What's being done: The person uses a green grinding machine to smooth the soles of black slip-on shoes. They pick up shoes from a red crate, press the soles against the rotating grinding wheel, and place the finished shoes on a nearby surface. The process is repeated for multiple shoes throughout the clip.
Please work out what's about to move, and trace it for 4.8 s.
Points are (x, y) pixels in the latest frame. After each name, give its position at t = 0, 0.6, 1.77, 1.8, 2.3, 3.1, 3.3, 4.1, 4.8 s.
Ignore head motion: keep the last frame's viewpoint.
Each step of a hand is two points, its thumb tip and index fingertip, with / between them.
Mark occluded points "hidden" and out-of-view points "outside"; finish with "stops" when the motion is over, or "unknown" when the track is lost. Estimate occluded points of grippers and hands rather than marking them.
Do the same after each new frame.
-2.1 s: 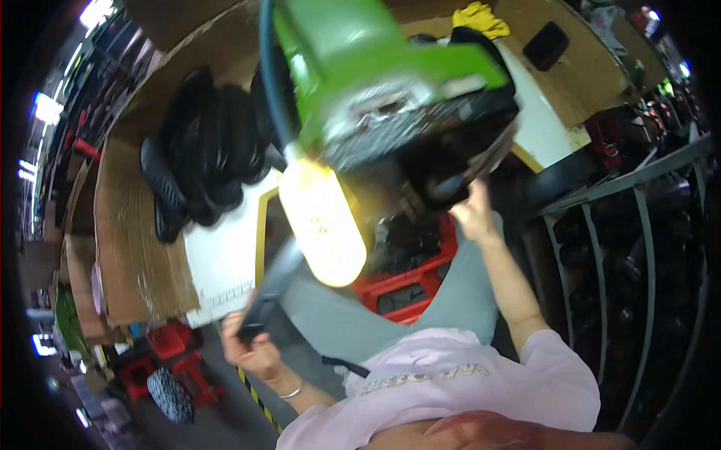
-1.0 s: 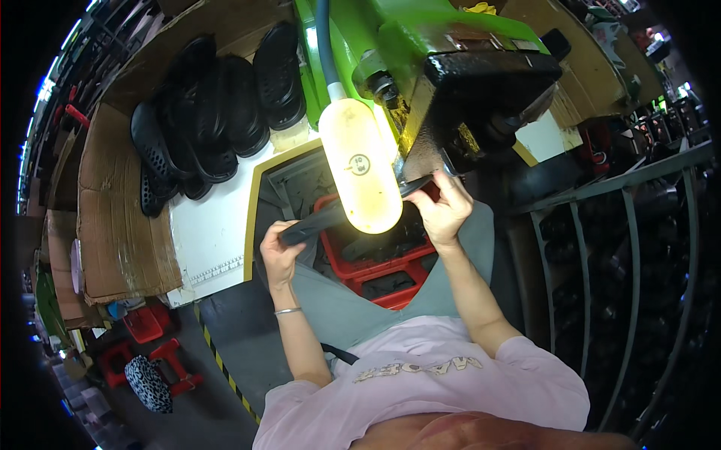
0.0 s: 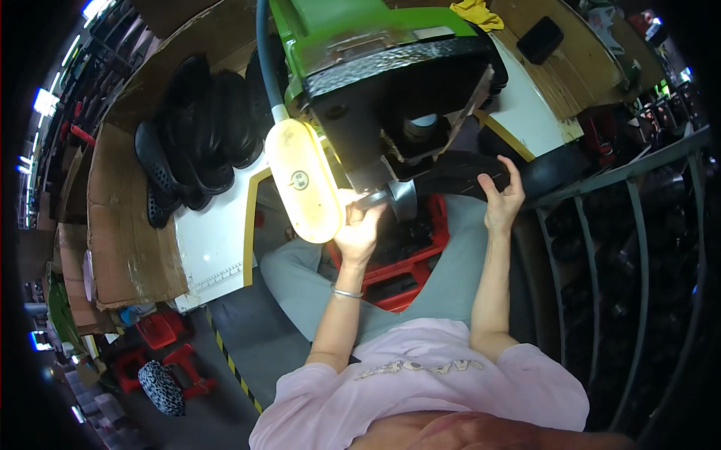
black shoe sole: (434, 180) (322, 234) (429, 186) (427, 187) (355, 252) (488, 51) (472, 49) hidden hidden
black shoe sole: (260, 90) (260, 90) (260, 90) (260, 90) (260, 90) (260, 90) (260, 90) (241, 111) (428, 181)
left hand: (381, 204)/(361, 196) (297, 254)/(281, 255) (373, 221)/(348, 205) (368, 224)/(342, 207) (332, 289)/(313, 281) (345, 202)/(352, 213) (264, 221)/(275, 219) (253, 152)/(237, 143) (382, 216)/(357, 199)
right hand: (478, 175)/(497, 157) (422, 197)/(437, 157) (476, 170)/(493, 161) (472, 171)/(490, 160) (392, 242)/(411, 198) (507, 57)/(503, 49) (490, 57)/(494, 51) (457, 180)/(460, 165) (478, 168)/(521, 134)

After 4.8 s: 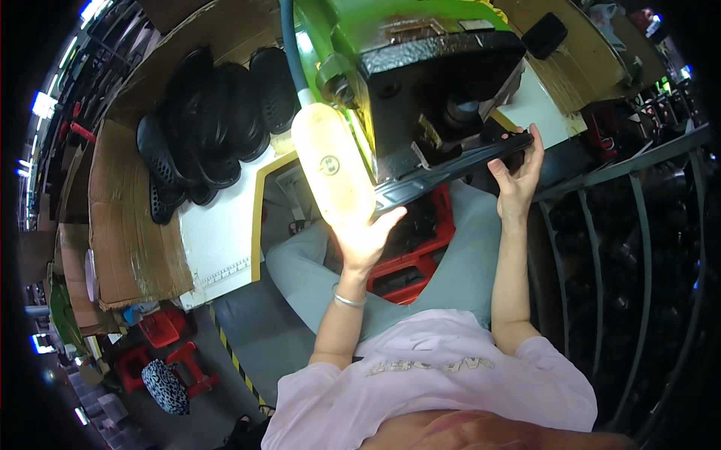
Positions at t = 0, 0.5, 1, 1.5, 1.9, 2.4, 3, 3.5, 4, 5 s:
black shoe sole: (442, 172) (357, 210) (399, 182) (412, 187) (406, 191) (396, 188) (417, 185) (388, 194) (428, 207) (561, 182)
left hand: (394, 208)/(369, 190) (316, 250)/(292, 238) (396, 198)/(380, 182) (388, 197)/(369, 190) (331, 228)/(313, 226) (336, 234)/(326, 217) (405, 199)/(381, 188) (323, 238)/(304, 212) (384, 237)/(371, 223) (296, 143)/(285, 124)
right hand: (489, 160)/(530, 127) (417, 186)/(452, 137) (396, 190)/(418, 157) (451, 187)/(456, 173) (457, 184)/(475, 147) (383, 208)/(410, 167) (454, 175)/(464, 171) (424, 187)/(461, 159) (510, 208)/(502, 175) (588, 211)/(601, 191)

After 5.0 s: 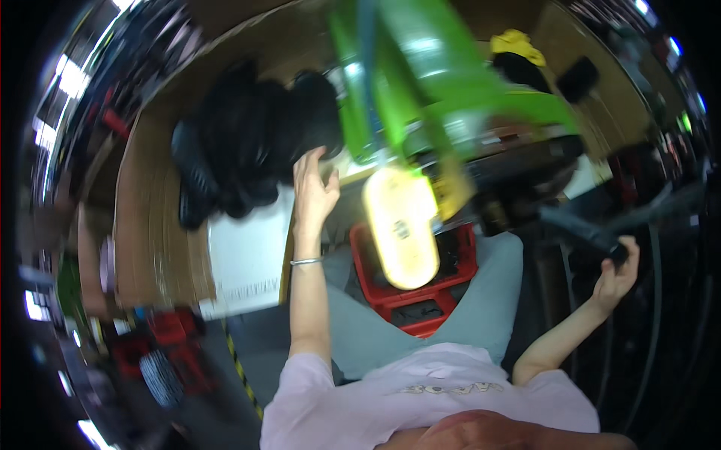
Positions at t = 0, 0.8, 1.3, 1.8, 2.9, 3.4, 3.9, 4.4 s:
black shoe sole: (584, 232) (544, 97) stops
black shoe sole: (317, 112) (427, 275) (446, 233) (363, 257) (494, 223) (403, 261) (441, 236) (461, 235)
left hand: (333, 173)/(323, 153) (365, 333)/(339, 296) (397, 263)/(376, 241) (341, 273)/(327, 261) (423, 242)/(403, 232) (340, 281)/(323, 276) (404, 254)/(393, 225) (436, 244)/(410, 228)
right hand: (606, 260)/(619, 240) (468, 250)/(461, 210) (483, 211)/(508, 178) (435, 231)/(459, 204) (524, 209)/(550, 198) (454, 245)/(500, 199) (411, 246)/(452, 209) (486, 223)/(499, 212)

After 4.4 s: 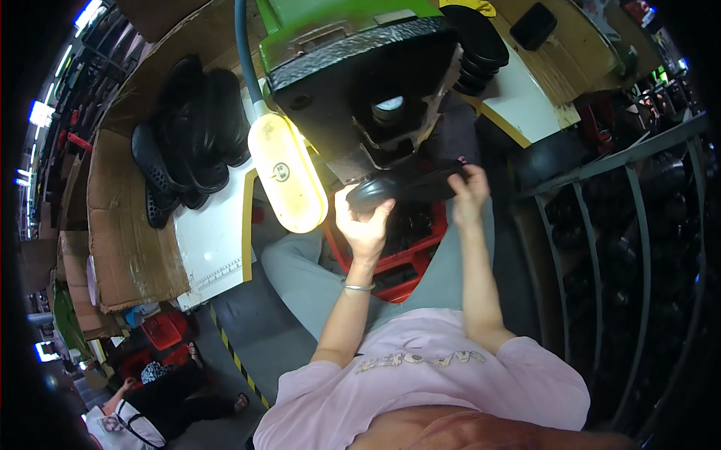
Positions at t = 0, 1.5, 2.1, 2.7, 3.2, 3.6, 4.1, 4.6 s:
black shoe sole: (408, 186) (525, 83) (513, 87) stops
black shoe sole: (225, 115) hidden (399, 197) (321, 218) (383, 178) (410, 180) (376, 193) (378, 185)
left hand: (391, 201)/(361, 186) (212, 149)/(204, 141) (356, 243)/(335, 218) (289, 252)/(279, 239) (366, 193)/(353, 184) (382, 192)/(364, 181) (319, 230)/(293, 227) (338, 226)/(325, 204)
right hand: (449, 178)/(463, 166) (538, 105)/(544, 94) (458, 169)/(483, 132) (393, 187)/(412, 147) (383, 180)/(390, 162) (451, 174)/(460, 157) (435, 179)/(460, 138) (376, 204)/(397, 166)

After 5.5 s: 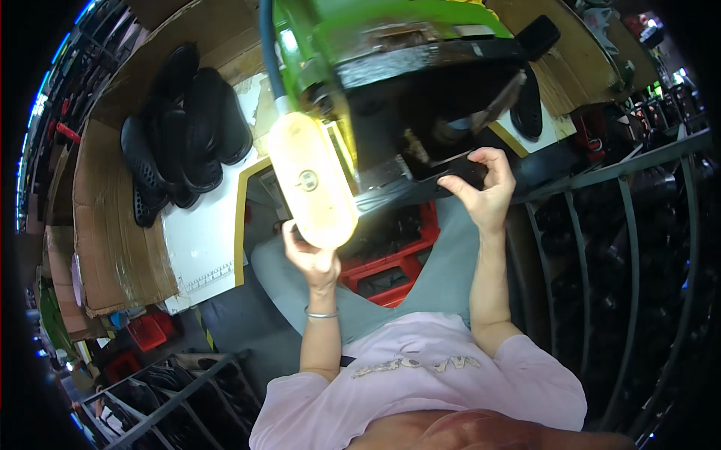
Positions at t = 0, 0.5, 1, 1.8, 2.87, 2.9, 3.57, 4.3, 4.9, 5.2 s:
black shoe sole: (400, 193) (345, 266) (542, 102) (529, 97) stops
black shoe sole: (204, 111) (204, 111) (259, 135) (400, 206) (380, 188) (376, 190) (429, 180) (376, 196) (404, 188) (414, 189)
left hand: (336, 232)/(302, 216) (349, 290)/(344, 282) (242, 154)/(235, 142) (359, 246)/(336, 228) (364, 201)/(355, 192) (364, 200)/(354, 192) (356, 207)/(337, 199) (307, 247)/(299, 234) (387, 206)/(358, 193) (353, 219)/(324, 204)
right hand: (441, 180)/(469, 159) (380, 250)/(403, 206) (548, 115)/(559, 97) (457, 179)/(481, 144) (377, 192)/(386, 172) (376, 193)/(381, 175) (469, 173)/(494, 154) (361, 212)/(392, 175) (435, 183)/(448, 173) (459, 172)/(484, 157)

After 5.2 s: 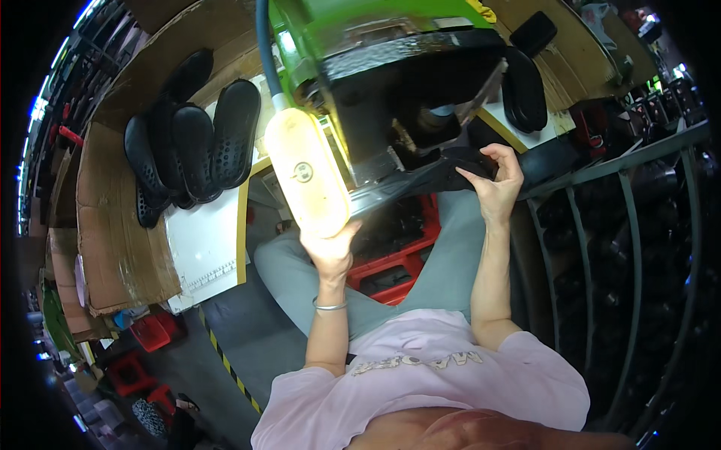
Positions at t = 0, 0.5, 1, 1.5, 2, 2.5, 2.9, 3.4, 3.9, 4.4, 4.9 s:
black shoe sole: (411, 183) (321, 256) (557, 146) (531, 92) stops
black shoe sole: (233, 133) (233, 133) (185, 153) (354, 237) (398, 179) (311, 217) (385, 181) (385, 186) (410, 176) (323, 221) (374, 191)
left hand: (353, 217)/(324, 202) (322, 281)/(301, 276) (232, 178)/(222, 165) (318, 299)/(282, 275) (353, 222)/(330, 201) (291, 252)/(271, 241) (350, 201)/(331, 177) (368, 194)/(355, 190) (327, 208)/(311, 198) (275, 253)/(262, 251) (381, 199)/(355, 185)
right hand: (458, 168)/(482, 152) (379, 225)/(401, 188) (562, 178)/(568, 144) (510, 148)/(508, 132) (446, 161)/(476, 123) (391, 185)/(413, 152) (369, 195)/(389, 170) (408, 186)/(414, 167) (453, 167)/(482, 135) (383, 201)/(406, 164) (378, 197)/(382, 165)

